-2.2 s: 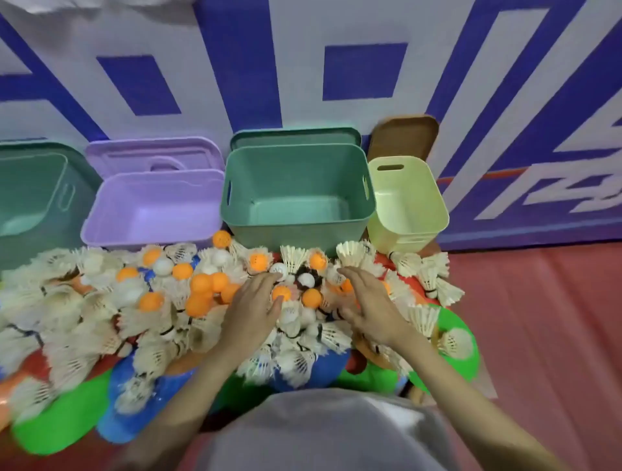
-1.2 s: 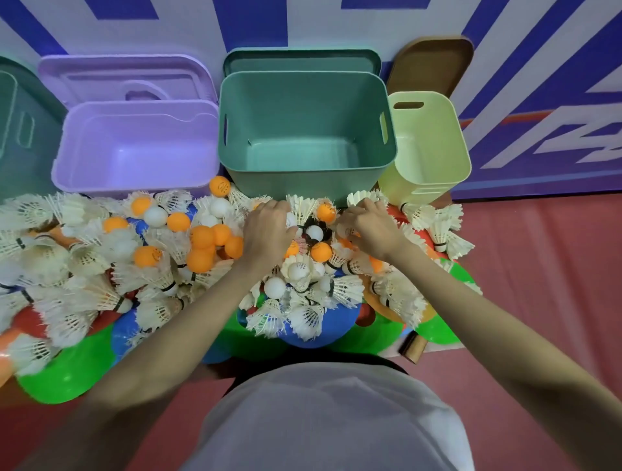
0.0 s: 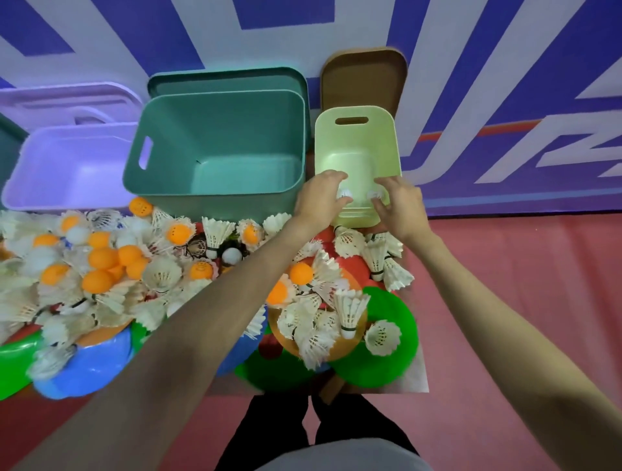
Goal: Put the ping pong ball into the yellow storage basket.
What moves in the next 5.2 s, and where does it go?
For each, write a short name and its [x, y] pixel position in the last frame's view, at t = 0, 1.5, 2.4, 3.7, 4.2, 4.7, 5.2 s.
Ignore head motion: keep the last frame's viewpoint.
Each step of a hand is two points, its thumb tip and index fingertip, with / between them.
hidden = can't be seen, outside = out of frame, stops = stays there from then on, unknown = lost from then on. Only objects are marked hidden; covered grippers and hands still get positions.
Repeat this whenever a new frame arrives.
orange ping pong ball: [278, 292] [281, 281] [357, 178] hidden hidden hidden hidden
orange ping pong ball: [301, 274] [339, 237] [377, 201] hidden hidden hidden hidden
orange ping pong ball: hidden hidden hidden [254, 272] [266, 256] [279, 239] [336, 197]
orange ping pong ball: [280, 261] [280, 261] [280, 261] [283, 260] [317, 244] [364, 203] hidden
left hand: [350, 194]/[345, 172] [289, 284]/[283, 266] [332, 199]/[335, 177] [243, 260]/[249, 248] [265, 272]/[258, 265] [276, 241]/[284, 225] [339, 178]/[344, 158]
right hand: [375, 198]/[378, 180] [338, 249]/[339, 225] [374, 209]/[375, 184] [273, 260]/[275, 255] [311, 253]/[310, 235] [360, 214]/[365, 196] [372, 197]/[377, 181]

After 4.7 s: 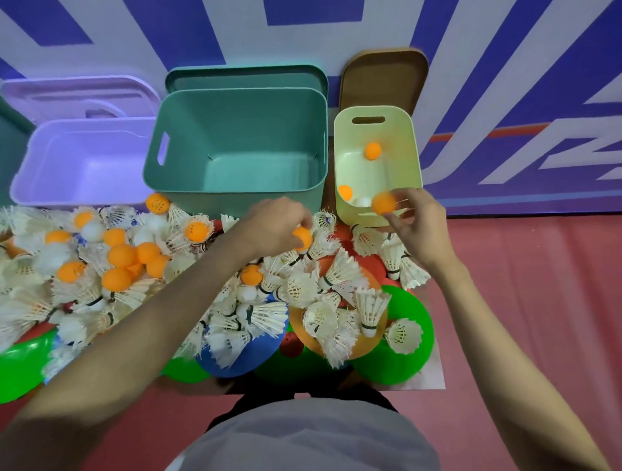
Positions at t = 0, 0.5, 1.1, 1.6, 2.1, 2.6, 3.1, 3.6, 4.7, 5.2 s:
orange ping pong ball: [302, 238] [360, 196] hidden hidden hidden hidden hidden hidden hidden hidden
orange ping pong ball: [219, 268] [219, 268] [219, 268] [219, 268] [219, 269] [225, 268] [281, 224] [351, 196] hidden hidden
orange ping pong ball: [252, 275] [252, 275] [252, 275] [252, 275] [246, 269] [273, 259] [356, 221] [382, 199] hidden hidden
white ping pong ball: [220, 293] [220, 293] [220, 293] [220, 293] [220, 293] [220, 293] [220, 293] [220, 293] [220, 293] [233, 275]
left hand: [302, 239]/[309, 223] [364, 177]/[368, 158] [261, 254]/[266, 239] [202, 269]/[208, 254] [210, 271]/[222, 255] [208, 263]/[236, 253] [276, 235]/[283, 210] [355, 183]/[364, 157] [211, 283]/[219, 266] [221, 295]/[228, 279]
right hand: [385, 214]/[389, 196] [394, 197]/[399, 181] [314, 259]/[310, 243] [249, 280]/[240, 256] [247, 279]/[240, 256] [272, 272]/[271, 246] [350, 233]/[358, 209] [385, 196]/[397, 176] [251, 251]/[254, 247] [252, 251]/[257, 251]

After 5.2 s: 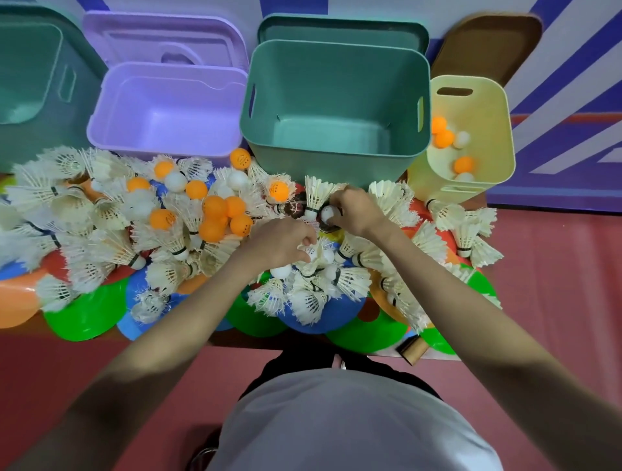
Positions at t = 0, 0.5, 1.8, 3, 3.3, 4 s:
white ping pong ball: [324, 236] [344, 217] [439, 149] stops
white ping pong ball: [329, 215] [450, 185] [463, 171] [463, 171] [463, 171] hidden
orange ping pong ball: [279, 190] [279, 190] [279, 190] [283, 191] [282, 192] [378, 180]
orange ping pong ball: [345, 198] [345, 198] [345, 198] [338, 198] [347, 194] [452, 181]
left hand: [309, 255]/[315, 240] [347, 219]/[349, 201] [307, 232]/[311, 218] [268, 184]/[275, 183] [270, 190]/[273, 189] [378, 187]/[380, 170]
right hand: [334, 216]/[339, 216] [450, 194]/[461, 178] [376, 217]/[373, 202] [341, 196]/[339, 205] [345, 195]/[344, 182] [451, 189]/[457, 173]

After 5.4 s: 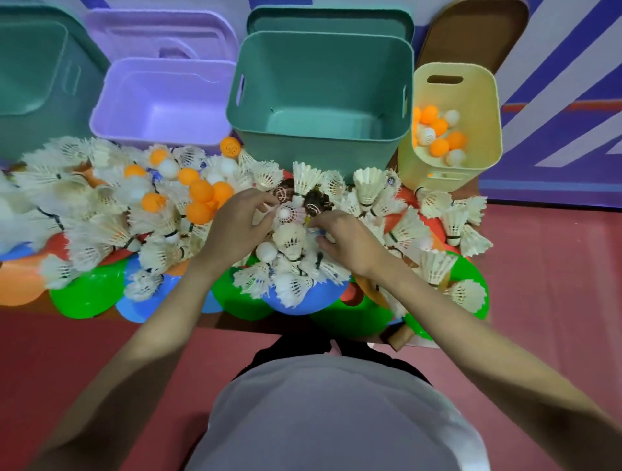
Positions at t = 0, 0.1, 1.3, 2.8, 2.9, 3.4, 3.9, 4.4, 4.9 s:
white ping pong ball: [266, 252] [266, 252] [269, 229] hidden hidden hidden hidden hidden hidden
orange ping pong ball: [198, 212] [198, 212] [198, 212] hidden hidden hidden hidden [241, 187] [426, 131]
orange ping pong ball: [222, 192] [222, 192] [222, 192] [222, 192] [222, 192] [219, 191] [216, 190] [305, 159] [465, 152]
left hand: [274, 213]/[278, 203] [267, 221]/[272, 211] [265, 238]/[275, 217] [224, 206]/[223, 189] [202, 211]/[198, 193] [202, 219]/[189, 206] [205, 217]/[194, 204] [246, 198]/[236, 180] [422, 137]/[426, 117]
right hand: [322, 237]/[311, 226] [322, 236]/[309, 229] [347, 213]/[348, 190] [286, 214]/[284, 193] [260, 218]/[258, 195] [207, 195]/[192, 168] [209, 194]/[197, 174] [306, 167]/[310, 150] [467, 159]/[476, 140]

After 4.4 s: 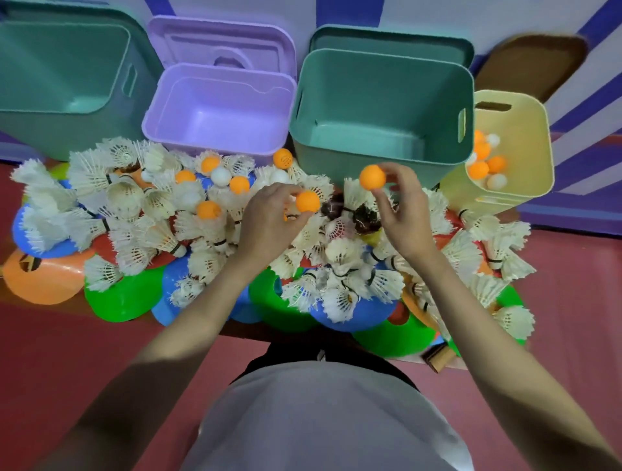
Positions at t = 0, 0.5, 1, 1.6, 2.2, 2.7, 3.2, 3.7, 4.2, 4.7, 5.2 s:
orange ping pong ball: [307, 202] [499, 158] hidden hidden hidden hidden hidden hidden hidden hidden hidden
orange ping pong ball: [372, 178] [525, 181] hidden hidden hidden hidden hidden hidden hidden hidden hidden
orange ping pong ball: [239, 185] [239, 185] [239, 185] [239, 185] [239, 185] [242, 184] [313, 167] [490, 143] hidden hidden hidden
orange ping pong ball: [266, 201] [266, 201] [266, 201] [266, 201] [279, 199] [288, 193] [382, 180] [525, 171] hidden hidden hidden
left hand: [311, 213]/[301, 194] [489, 165]/[494, 145] [452, 160]/[465, 147] [251, 199]/[257, 188] [231, 177]/[236, 164] [236, 188]/[242, 176] [317, 177]/[315, 160] [491, 153]/[496, 135] [459, 143]/[469, 135] [272, 185]/[279, 175] [251, 210]/[254, 194]
right hand: [377, 186]/[381, 170] [530, 188]/[540, 170] [489, 196]/[497, 175] [298, 213]/[296, 191] [273, 204]/[268, 182] [281, 198]/[282, 177] [377, 183]/[383, 169] [520, 171]/[532, 161] [485, 185]/[496, 171] [328, 210]/[329, 191] [271, 218]/[276, 206]

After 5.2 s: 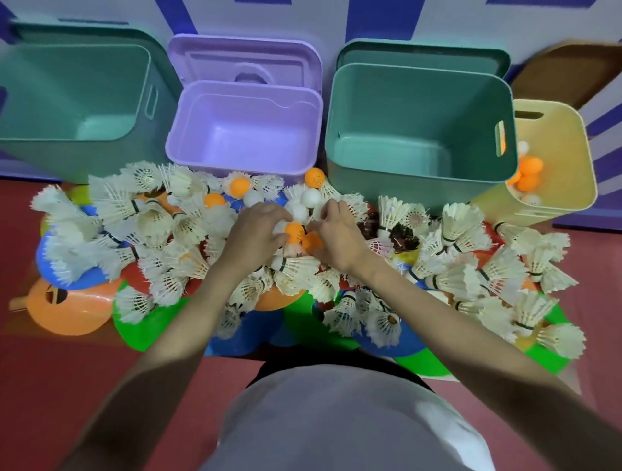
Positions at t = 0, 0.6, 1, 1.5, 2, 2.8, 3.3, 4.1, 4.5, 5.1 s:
orange ping pong ball: [294, 232] [295, 232] [368, 212] [548, 164] hidden hidden hidden hidden hidden hidden
orange ping pong ball: [312, 242] [342, 222] [445, 204] [574, 182] hidden hidden hidden hidden hidden hidden
white ping pong ball: [311, 197] [311, 197] [311, 197] [311, 197] [311, 197] [312, 196] [301, 189] [316, 197] [484, 193] [527, 190]
orange ping pong ball: [314, 178] [314, 178] [314, 178] [314, 178] [314, 178] [314, 178] [314, 178] [370, 205] [529, 211] hidden
left hand: [288, 235]/[290, 219] [292, 238]/[301, 219] [371, 221]/[381, 199] [545, 172]/[566, 147] [433, 181]/[440, 159] [311, 199]/[311, 182] [301, 198]/[299, 181] [319, 207]/[315, 186] [479, 204]/[492, 187] [512, 185]/[524, 161]
right hand: [307, 242]/[311, 229] [340, 232]/[348, 212] [445, 212]/[458, 199] [572, 185]/[586, 175] [478, 219]/[480, 201] [340, 211]/[340, 193] [336, 197]/[336, 180] [364, 212]/[382, 198] [519, 216]/[538, 206] [530, 212]/[542, 195]

